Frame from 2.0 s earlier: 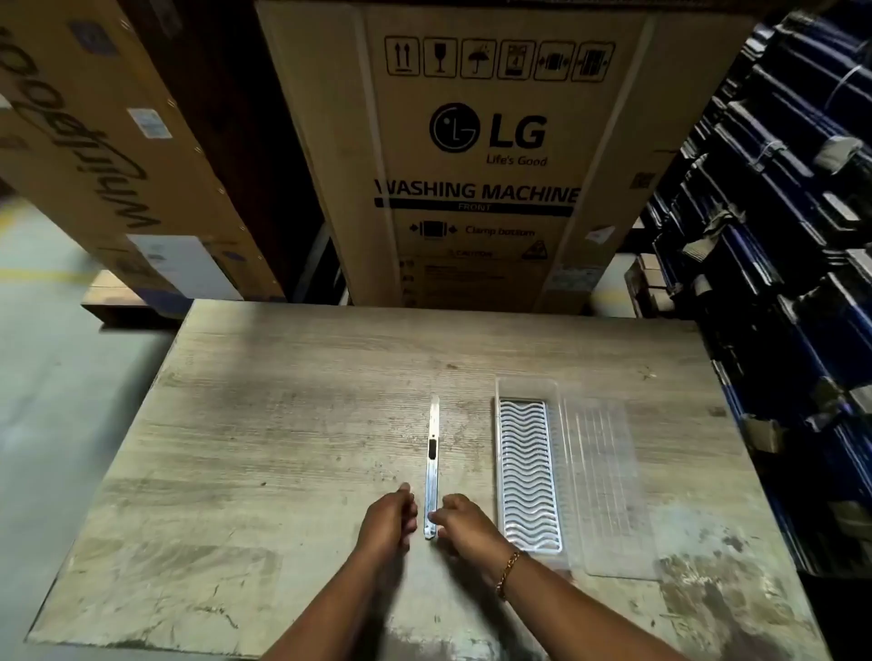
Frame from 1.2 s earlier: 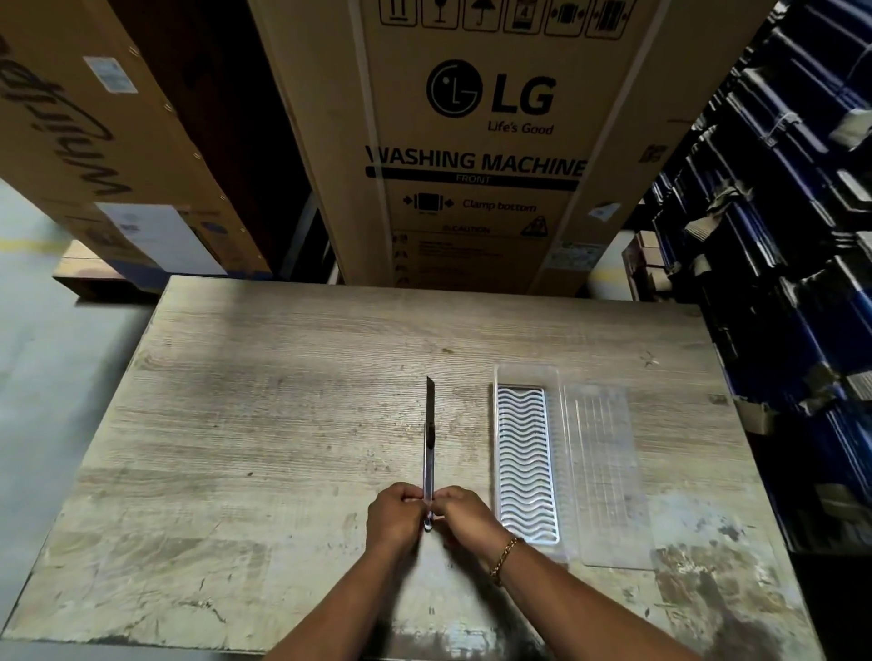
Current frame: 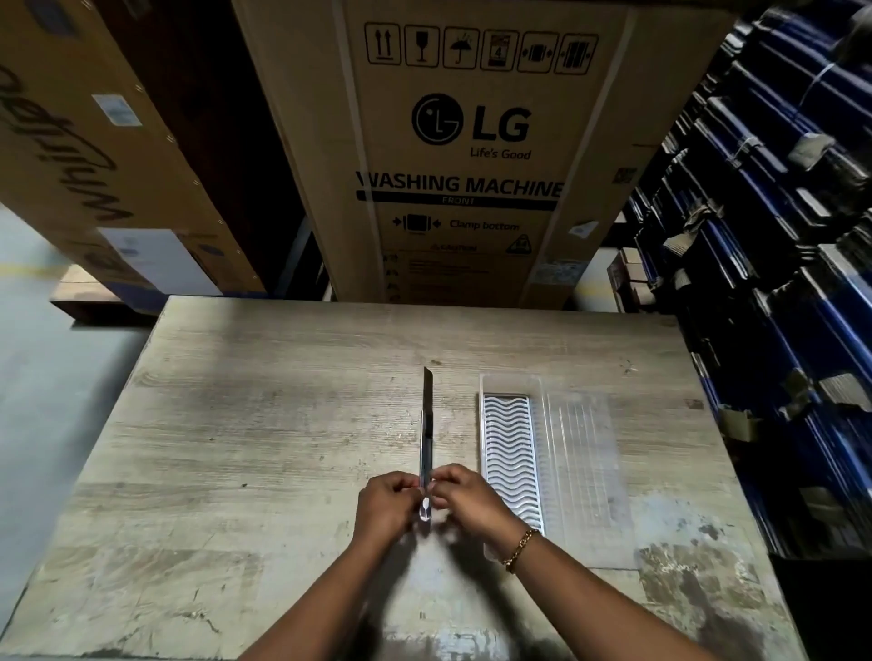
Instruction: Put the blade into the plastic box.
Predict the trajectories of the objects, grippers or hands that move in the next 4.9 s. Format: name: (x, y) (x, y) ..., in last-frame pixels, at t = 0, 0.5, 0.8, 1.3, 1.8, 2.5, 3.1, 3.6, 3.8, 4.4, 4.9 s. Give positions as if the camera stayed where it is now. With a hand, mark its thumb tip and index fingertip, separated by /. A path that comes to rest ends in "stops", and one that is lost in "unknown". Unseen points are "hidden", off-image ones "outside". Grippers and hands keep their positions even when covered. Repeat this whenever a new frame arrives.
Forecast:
silver utility knife (blade): (426, 444) (468, 395) (475, 378) (477, 372) (481, 370) (483, 375) (476, 381) (476, 380) (478, 387) (501, 407) (521, 435)
left hand: (420, 495)/(427, 496) (457, 458)/(463, 452) (462, 445)/(468, 438) (467, 438)/(474, 430) (473, 429)/(480, 423) (477, 422)/(485, 415) (474, 419)/(482, 410) (474, 419)/(483, 409) (475, 425)/(483, 415) (501, 435)/(507, 437) (519, 460)/(521, 445)
right hand: (427, 488)/(425, 483) (474, 382)/(464, 377) (485, 348)/(478, 330) (481, 348)/(479, 319) (484, 356)/(482, 323) (486, 374)/(486, 330) (483, 399)/(481, 355) (482, 411)/(481, 370) (485, 419)/(481, 378) (507, 436)/(501, 400) (533, 462)/(526, 432)

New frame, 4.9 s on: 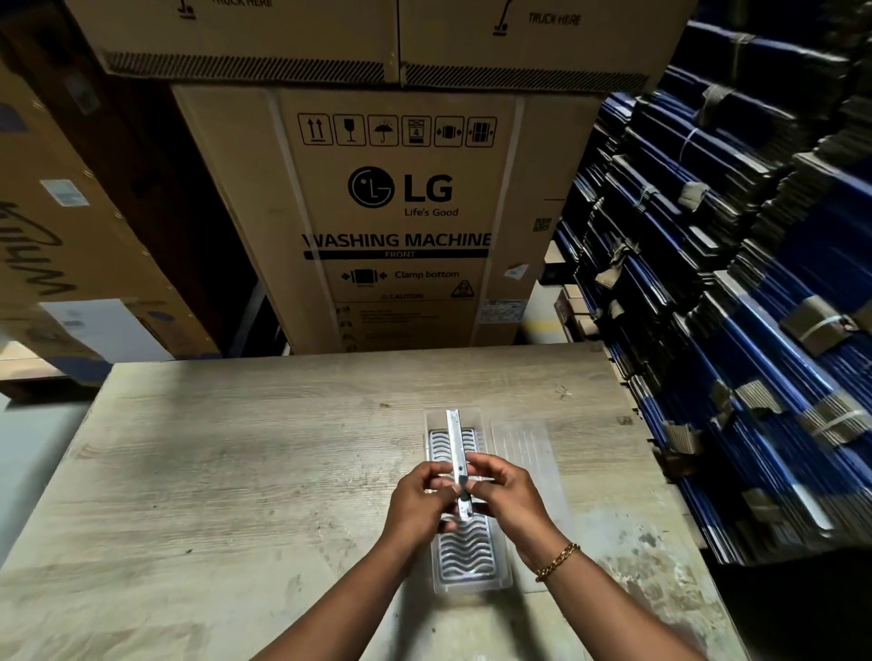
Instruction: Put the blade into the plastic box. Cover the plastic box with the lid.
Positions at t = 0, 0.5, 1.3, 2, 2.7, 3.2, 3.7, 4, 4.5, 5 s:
silver utility knife (blade): (459, 463) (463, 493) (462, 504) stops
clear plastic lid: (537, 488) (537, 488) (537, 488) (537, 488) (537, 488) (537, 488) (537, 488) (546, 495) (562, 489) (544, 449)
left hand: (456, 487)/(457, 473) (467, 512)/(481, 504) (469, 483)/(492, 519) (458, 479)/(492, 512) (447, 479)/(470, 496) (538, 512)/(529, 522) (541, 507)/(521, 527) (534, 511)/(530, 532) (531, 496)/(527, 514) (529, 522)/(506, 491)
right hand: (469, 488)/(460, 460) (473, 517)/(462, 492) (463, 512)/(458, 520) (461, 509)/(463, 518) (485, 506)/(475, 485) (577, 539)/(568, 531) (588, 570)/(595, 580) (591, 575)/(586, 576) (602, 563)/(595, 549) (589, 528)/(586, 512)

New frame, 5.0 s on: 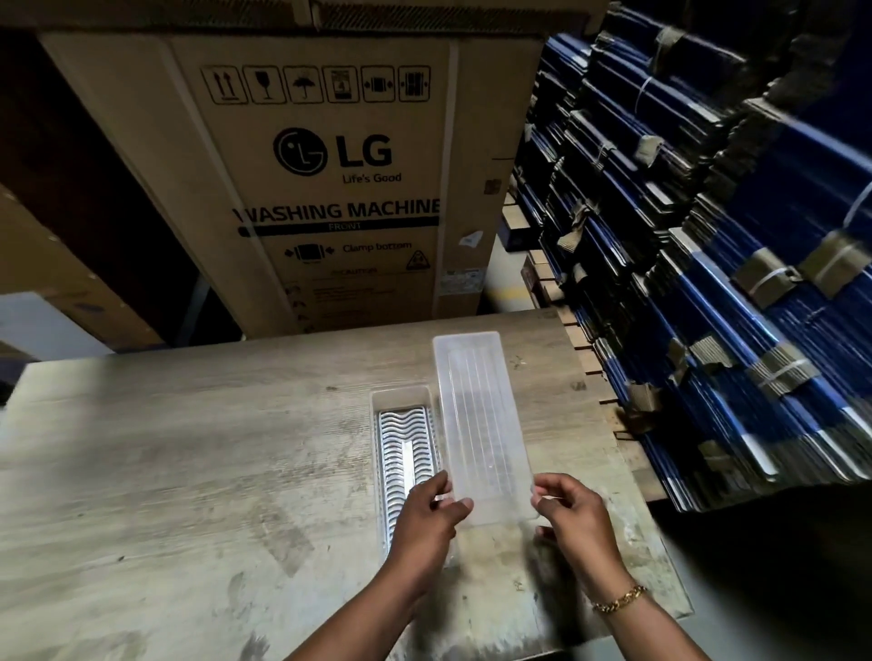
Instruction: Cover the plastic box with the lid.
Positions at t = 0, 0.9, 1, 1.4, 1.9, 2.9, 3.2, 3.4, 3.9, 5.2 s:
clear plastic lid: (481, 425) (409, 462) (410, 465) (409, 471) stops
left hand: (469, 501)/(449, 470) (380, 549)/(379, 510) (383, 547)/(380, 512) (379, 559)/(378, 520) (379, 560)/(378, 523) (368, 502)/(372, 499) (379, 481)/(369, 454) (374, 501)/(375, 440) (376, 500)/(377, 444) (374, 490)/(373, 397)
right hand: (534, 500)/(530, 484) (458, 533)/(451, 517) (457, 534)/(452, 517) (457, 543)/(450, 527) (456, 548)/(452, 532) (454, 491)/(451, 488) (440, 469)/(444, 435) (441, 486)/(432, 432) (440, 488)/(432, 435) (444, 477)/(421, 390)

